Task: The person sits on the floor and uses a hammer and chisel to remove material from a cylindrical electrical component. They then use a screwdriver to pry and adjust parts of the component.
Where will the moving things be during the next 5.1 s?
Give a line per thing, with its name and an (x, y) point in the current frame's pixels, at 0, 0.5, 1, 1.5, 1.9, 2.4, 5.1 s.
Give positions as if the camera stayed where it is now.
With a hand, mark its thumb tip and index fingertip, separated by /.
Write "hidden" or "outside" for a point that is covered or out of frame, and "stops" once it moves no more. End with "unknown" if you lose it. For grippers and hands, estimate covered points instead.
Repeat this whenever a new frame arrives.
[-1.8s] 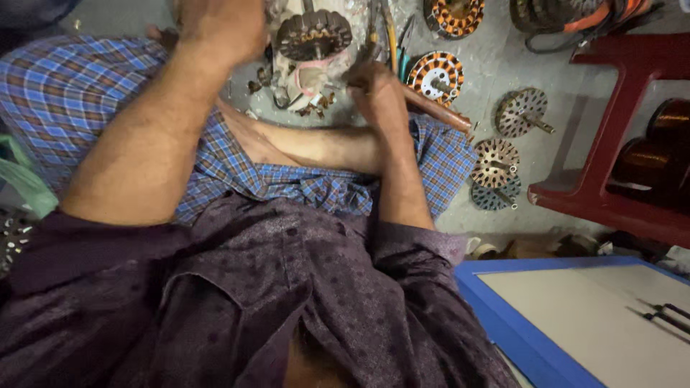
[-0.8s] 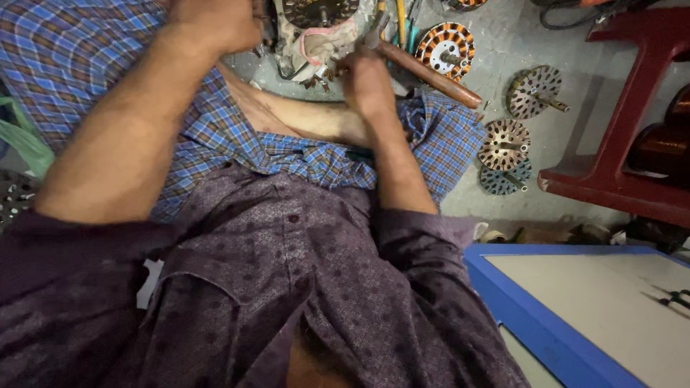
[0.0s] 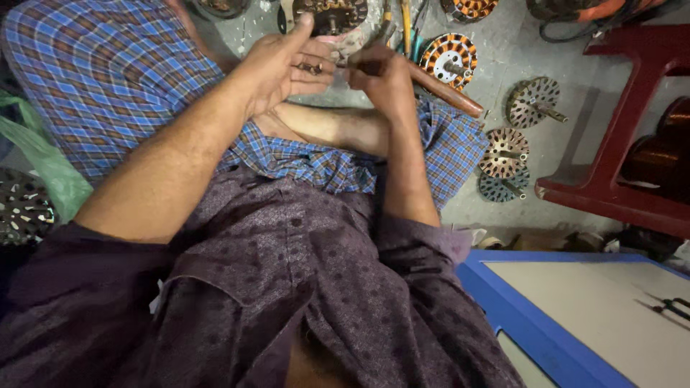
bunch of burnt copper wire scraps: (312, 68) (278, 32) (283, 33) (289, 34) (294, 35) (304, 45) hidden
left hand: (307, 17)/(329, 53) outside/(289, 7) (277, 24)/(264, 24) (265, 25)/(255, 16) outside/(303, 16) (312, 13)/(324, 37) unknown
right hand: (343, 70)/(345, 56) (323, 72)/(323, 69) (325, 84)/(327, 67) (342, 66)/(340, 55) (376, 36)/(369, 25) (378, 52)/(381, 46) (361, 15)/(362, 12)

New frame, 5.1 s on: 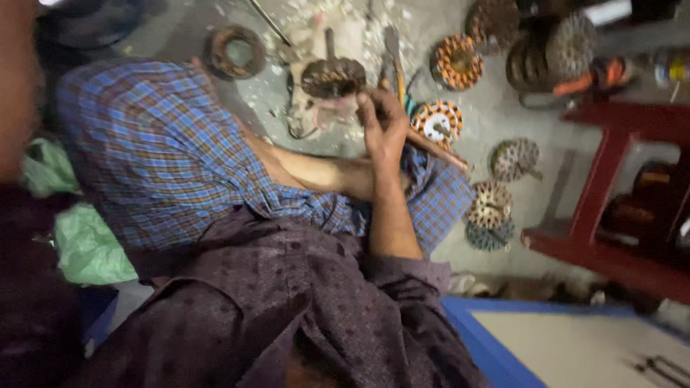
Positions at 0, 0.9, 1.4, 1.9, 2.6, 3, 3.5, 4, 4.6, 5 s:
dark burnt motor stator with shaft: (333, 79) (331, 107) (322, 67) (327, 53) (337, 72) (343, 82) (346, 85) (353, 104) stops
yellow-shaft screwdriver with green handle: hidden hidden hidden outside outside (459, 23) (374, 186) (401, 153) (403, 144) (399, 118)
right hand: (363, 98)/(364, 96) (341, 128)/(347, 96) (331, 105)/(343, 90) (317, 16)/(316, 22) outside (507, 40)/(519, 26) (355, 198)/(360, 175) (392, 180)/(398, 160) (397, 165)/(397, 148) (409, 138)/(407, 130)

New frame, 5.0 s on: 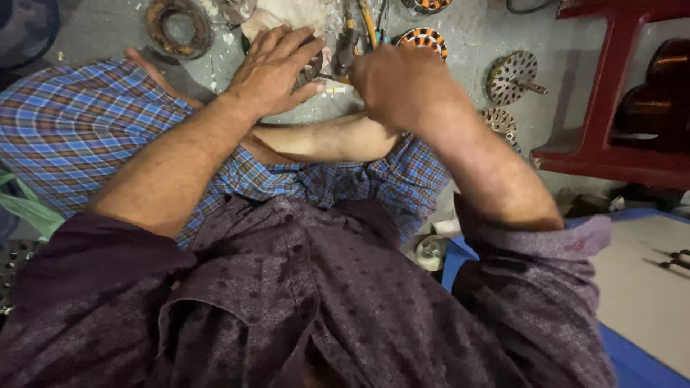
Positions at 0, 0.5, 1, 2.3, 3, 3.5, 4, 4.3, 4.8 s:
yellow-shaft screwdriver with green handle: (349, 82) (343, 78) (340, 72) (361, 95) (344, 102) (362, 91) (371, 89) (368, 92) (349, 80)
left hand: (317, 89)/(321, 38) (318, 87)/(320, 35) (318, 88)/(320, 33) (308, 97)/(312, 31) (307, 98)/(313, 31) (302, 104)/(311, 43) (294, 101)/(325, 35) (308, 94)/(327, 34) (307, 96)/(317, 23)
right hand: (376, 95)/(373, 85) (371, 96)/(361, 80) (372, 92)/(362, 82) (370, 101)/(362, 94) (364, 118)/(353, 102) (371, 113)/(368, 95) (381, 112)/(378, 92) (385, 108)/(376, 99) (372, 100)/(366, 90)

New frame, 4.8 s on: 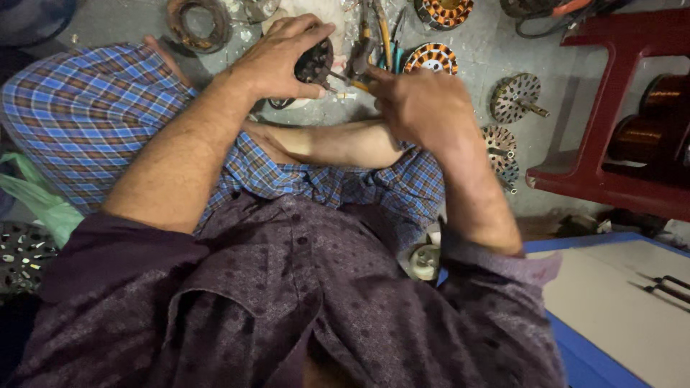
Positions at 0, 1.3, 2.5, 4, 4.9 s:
dark burnt motor stator with shaft: (313, 63) (308, 66) (315, 77) (316, 59) (315, 59)
yellow-shaft screwdriver with green handle: (363, 87) (368, 100) (385, 102) hidden (373, 92)
left hand: (315, 99)/(330, 27) (307, 108)/(316, 24) (304, 115)/(339, 51) (314, 102)/(342, 33) (310, 102)/(321, 14)
right hand: (381, 108)/(376, 98) (384, 123)/(378, 109) (406, 125)/(400, 105) (369, 64)/(378, 57) (393, 108)/(387, 97)

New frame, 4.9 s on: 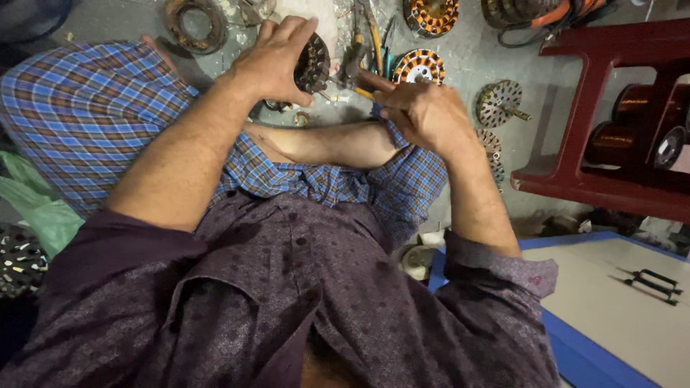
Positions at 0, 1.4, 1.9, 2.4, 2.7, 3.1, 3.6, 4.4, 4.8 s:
dark burnt motor stator with shaft: (310, 64) (310, 70) (309, 75) (312, 73) (311, 72) (311, 77) (310, 77) (318, 82) (314, 71)
yellow-shaft screwdriver with green handle: (368, 95) (347, 85) (347, 96) (373, 88) (368, 86) (349, 78) (353, 81) (373, 105) (377, 96)
left hand: (305, 105)/(316, 20) (305, 108)/(327, 45) (304, 113)/(328, 51) (303, 112)/(319, 35) (301, 113)/(319, 37) (303, 115)/(321, 41) (301, 116)/(320, 41) (310, 118)/(319, 44) (301, 104)/(327, 37)
right hand: (386, 111)/(381, 100) (366, 100)/(361, 92) (372, 111)/(357, 100) (392, 107)/(398, 98) (387, 103)/(386, 92) (364, 77)/(374, 79) (387, 93)/(379, 93) (393, 116)/(384, 105) (395, 114)/(390, 102)

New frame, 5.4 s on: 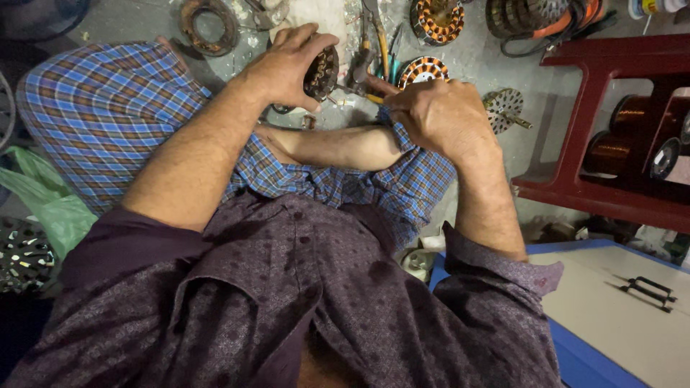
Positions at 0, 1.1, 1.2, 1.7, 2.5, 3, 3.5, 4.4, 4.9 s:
yellow-shaft screwdriver with green handle: (376, 99) (359, 99) (366, 101) (375, 91) (365, 80) (358, 73) (371, 81) (380, 111) (382, 103)
right hand: (393, 113)/(389, 104) (382, 116)/(371, 108) (385, 115)/(379, 110) (388, 111)/(387, 97) (361, 69)/(362, 67) (382, 83)/(380, 74) (396, 94)/(385, 85) (398, 127)/(395, 115) (401, 124)/(392, 110)

